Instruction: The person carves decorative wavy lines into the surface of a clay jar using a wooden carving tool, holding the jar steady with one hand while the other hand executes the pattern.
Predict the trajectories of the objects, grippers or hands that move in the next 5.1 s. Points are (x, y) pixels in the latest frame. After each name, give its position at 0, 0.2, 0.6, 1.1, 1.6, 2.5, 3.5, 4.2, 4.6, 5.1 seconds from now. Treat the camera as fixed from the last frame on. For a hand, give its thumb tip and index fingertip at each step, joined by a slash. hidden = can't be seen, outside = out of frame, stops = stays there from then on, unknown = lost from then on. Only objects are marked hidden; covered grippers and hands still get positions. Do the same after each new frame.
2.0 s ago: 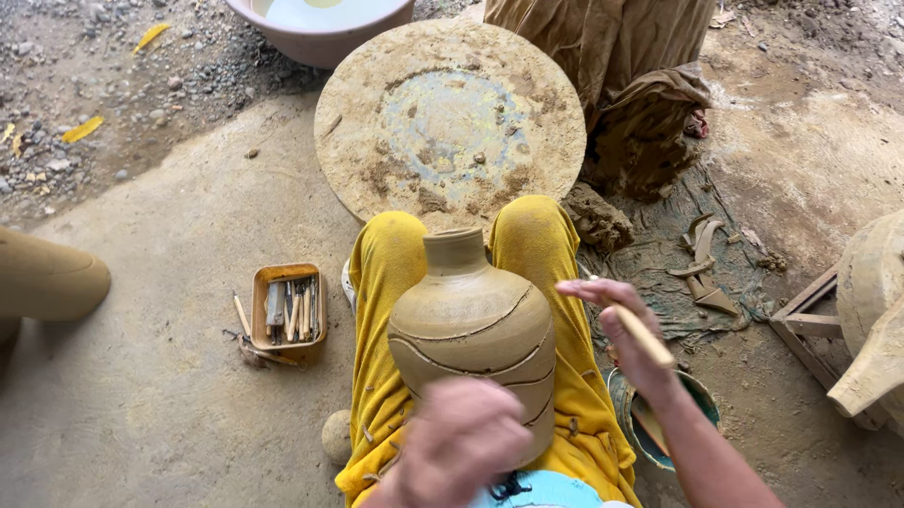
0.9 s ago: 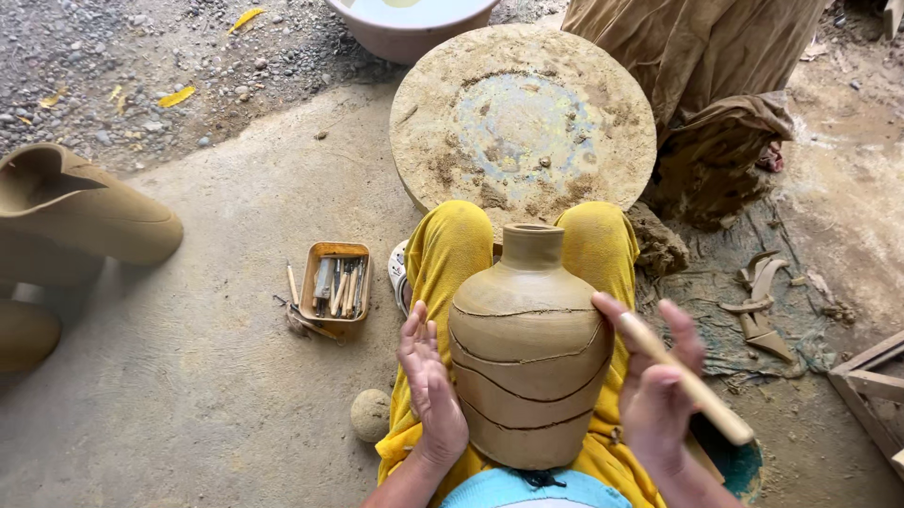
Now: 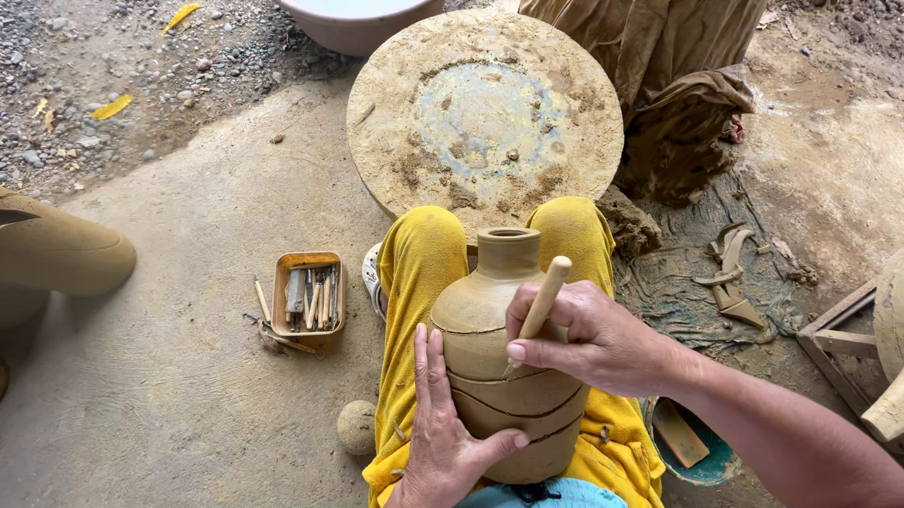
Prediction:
wooden-handled carving tool: (538, 312) (523, 317) (508, 317) (503, 312) (516, 313) (545, 309) (562, 303) (574, 300) (581, 298) (582, 295)
right hand: (509, 352)/(523, 344) (499, 356)/(513, 342) (489, 357)/(506, 343) (490, 357)/(509, 341) (499, 355)/(521, 344) (520, 350)/(540, 339) (539, 345)/(554, 340) (552, 342)/(559, 340) (559, 337)/(566, 338) (566, 336)/(571, 334)

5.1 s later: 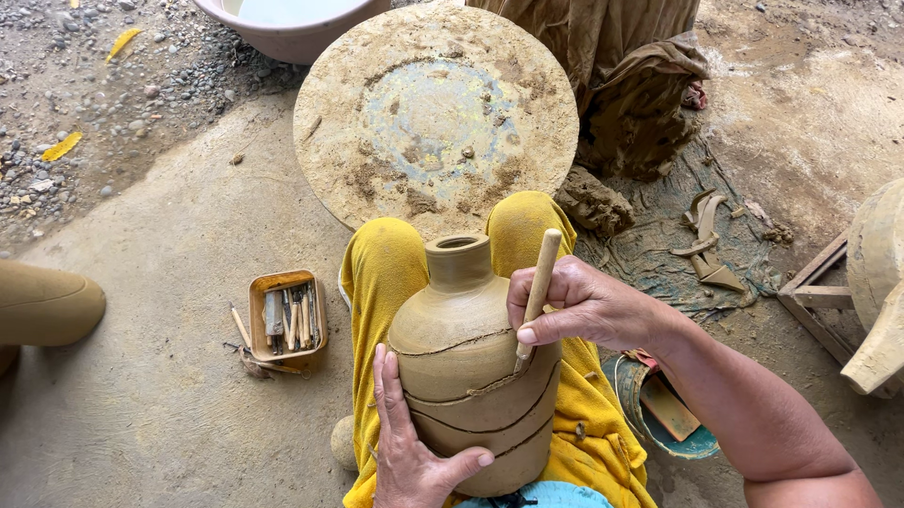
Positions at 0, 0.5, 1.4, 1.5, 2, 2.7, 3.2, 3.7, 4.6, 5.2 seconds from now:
wooden-handled carving tool: (537, 295) (532, 293) (530, 284) (550, 271) (611, 355) (607, 381) (586, 448) (672, 407) (580, 333) (623, 343)
left hand: (497, 461)/(384, 352) (495, 464)/(381, 354) (490, 462)/(377, 357) (477, 475)/(369, 364) (504, 472)/(470, 374) (500, 473)/(463, 374) (490, 478)/(451, 379) (501, 501)/(493, 387) (416, 471)/(375, 362) (431, 459)/(379, 359)
right hand: (523, 340)/(531, 336) (523, 343)/(530, 335) (525, 332)/(527, 325) (547, 298)/(544, 304) (579, 376)/(570, 358) (565, 394)/(563, 375) (535, 469)/(537, 442) (639, 413)/(631, 406) (571, 335)/(552, 286) (623, 346)/(587, 290)

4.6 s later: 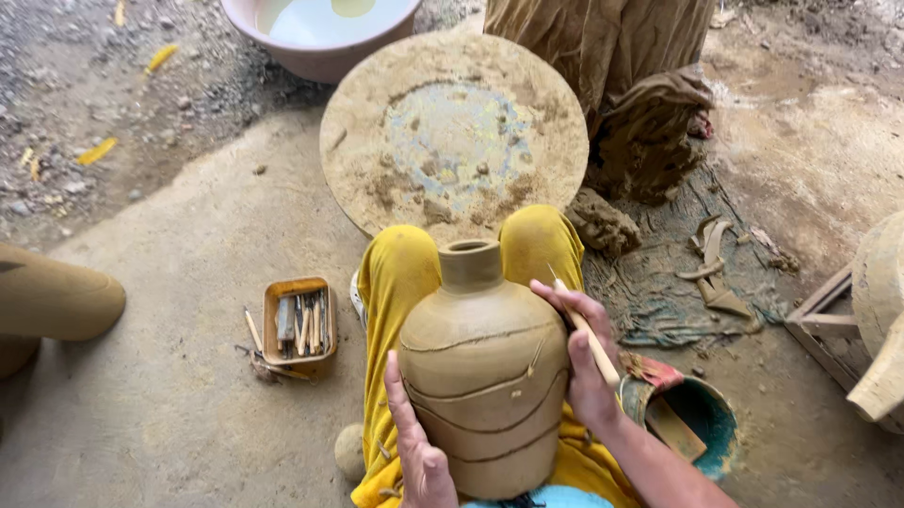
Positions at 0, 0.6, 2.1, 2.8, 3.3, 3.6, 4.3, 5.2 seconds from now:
wooden-handled carving tool: (588, 334) (629, 342) (433, 314) (413, 313) (407, 319) (407, 319) (414, 313) (431, 301)
left hand: (429, 457)/(390, 358) (443, 449)/(395, 354) (501, 462)/(406, 359) stops
right hand: (580, 334)/(561, 290) (629, 342)/(595, 292) (421, 345)/(440, 334) (406, 344)/(417, 328) (406, 354)/(417, 331) (409, 351)/(421, 330) (409, 342)/(428, 326) (427, 328)/(429, 316)

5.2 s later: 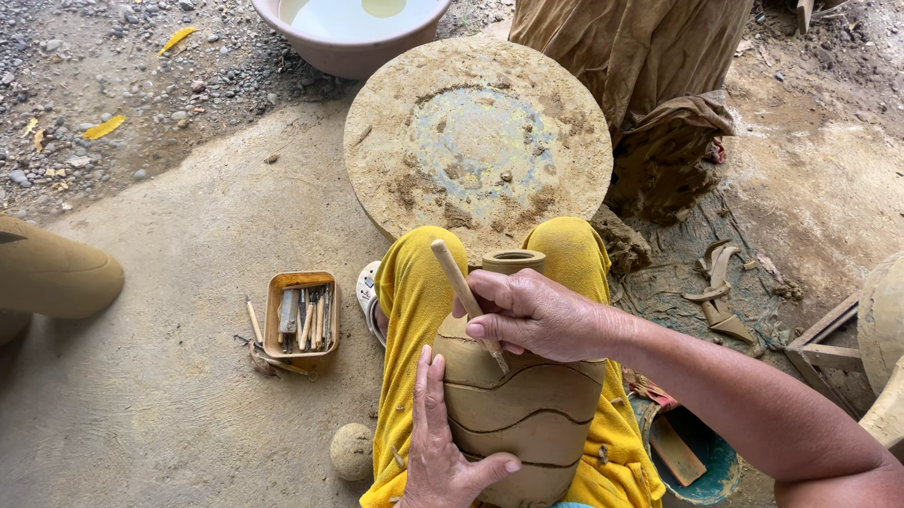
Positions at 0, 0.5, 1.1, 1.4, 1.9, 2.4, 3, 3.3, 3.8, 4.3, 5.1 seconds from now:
wooden-handled carving tool: (469, 302) (479, 297) (504, 287) (514, 283) (530, 281) (551, 282) (561, 283) (569, 283) (581, 285) (591, 287) (639, 334)
right hand: (465, 329)/(464, 316) (472, 321)/(470, 312) (495, 308)/(490, 303) (506, 305)/(497, 298) (523, 301)/(512, 296) (542, 303)/(532, 294) (553, 302)/(540, 294) (560, 301)/(546, 293) (572, 301)/(561, 291) (583, 301)/(571, 292) (616, 357)/(604, 342)

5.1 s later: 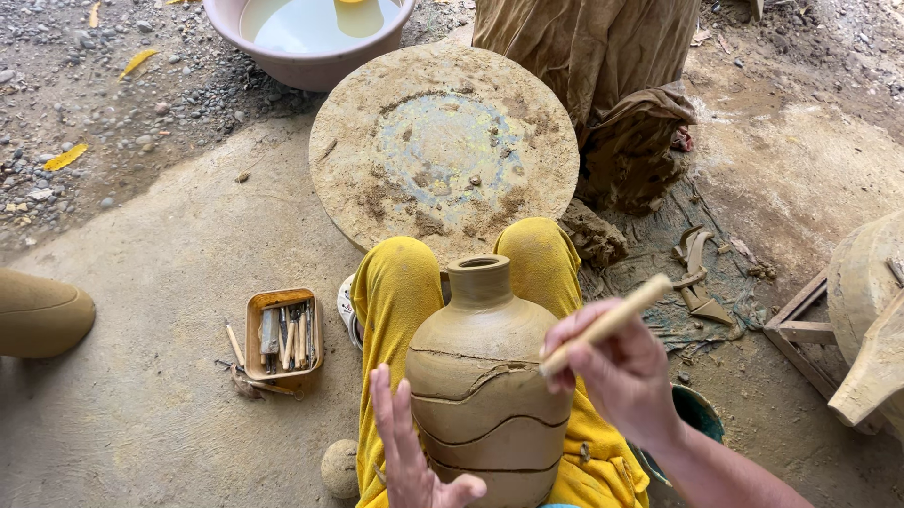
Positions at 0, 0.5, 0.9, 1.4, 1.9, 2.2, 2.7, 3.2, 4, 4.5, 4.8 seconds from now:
wooden-handled carving tool: (600, 329) (621, 475) (608, 362) (600, 364) (653, 334) (592, 300) (607, 349) (617, 301) (517, 306) (514, 305) (521, 308)
left hand: (488, 486)/(396, 381) (496, 469)/(476, 448) (455, 414)/(452, 402) (464, 408)/(454, 391) (451, 491)/(451, 422) (379, 430)/(351, 368) (401, 440)/(403, 349) (480, 467)/(396, 361) (503, 451)/(418, 362) stops
right hand: (580, 352)/(568, 339) (582, 498)/(578, 470) (571, 379)/(573, 358) (559, 380)/(564, 359) (637, 354)/(625, 346) (590, 302)/(574, 281) (588, 352)/(580, 318) (575, 316)/(567, 307) (489, 331)/(492, 336) stops

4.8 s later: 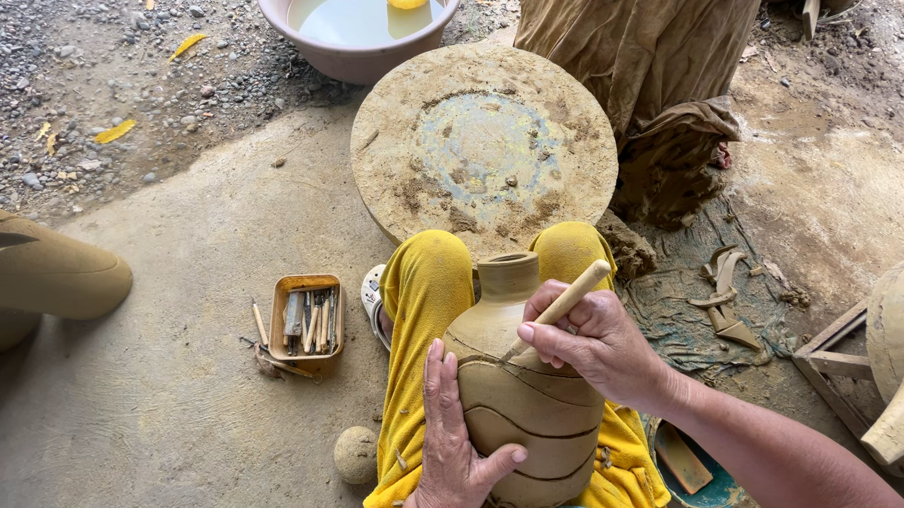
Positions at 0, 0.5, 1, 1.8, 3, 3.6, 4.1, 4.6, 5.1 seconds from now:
wooden-handled carving tool: (557, 309) (568, 322) (570, 322) (578, 313) (598, 435) (596, 442) (578, 448) (579, 448) (574, 472)
left hand: (527, 455)/(448, 355) (526, 455)/(446, 357) (526, 455)/(448, 355) (526, 451)/(445, 352) (466, 395)/(444, 370) (483, 401)/(462, 368) (485, 400)/(464, 368) (484, 401)/(463, 368) (492, 437)/(478, 384)
right hand: (525, 331)/(529, 337) (536, 341)/(540, 346) (538, 340)/(540, 346) (548, 328)/(547, 335) (544, 421)/(548, 403) (546, 416)/(551, 403) (535, 422)/(540, 407) (535, 421)/(541, 401) (532, 461)/(539, 441)

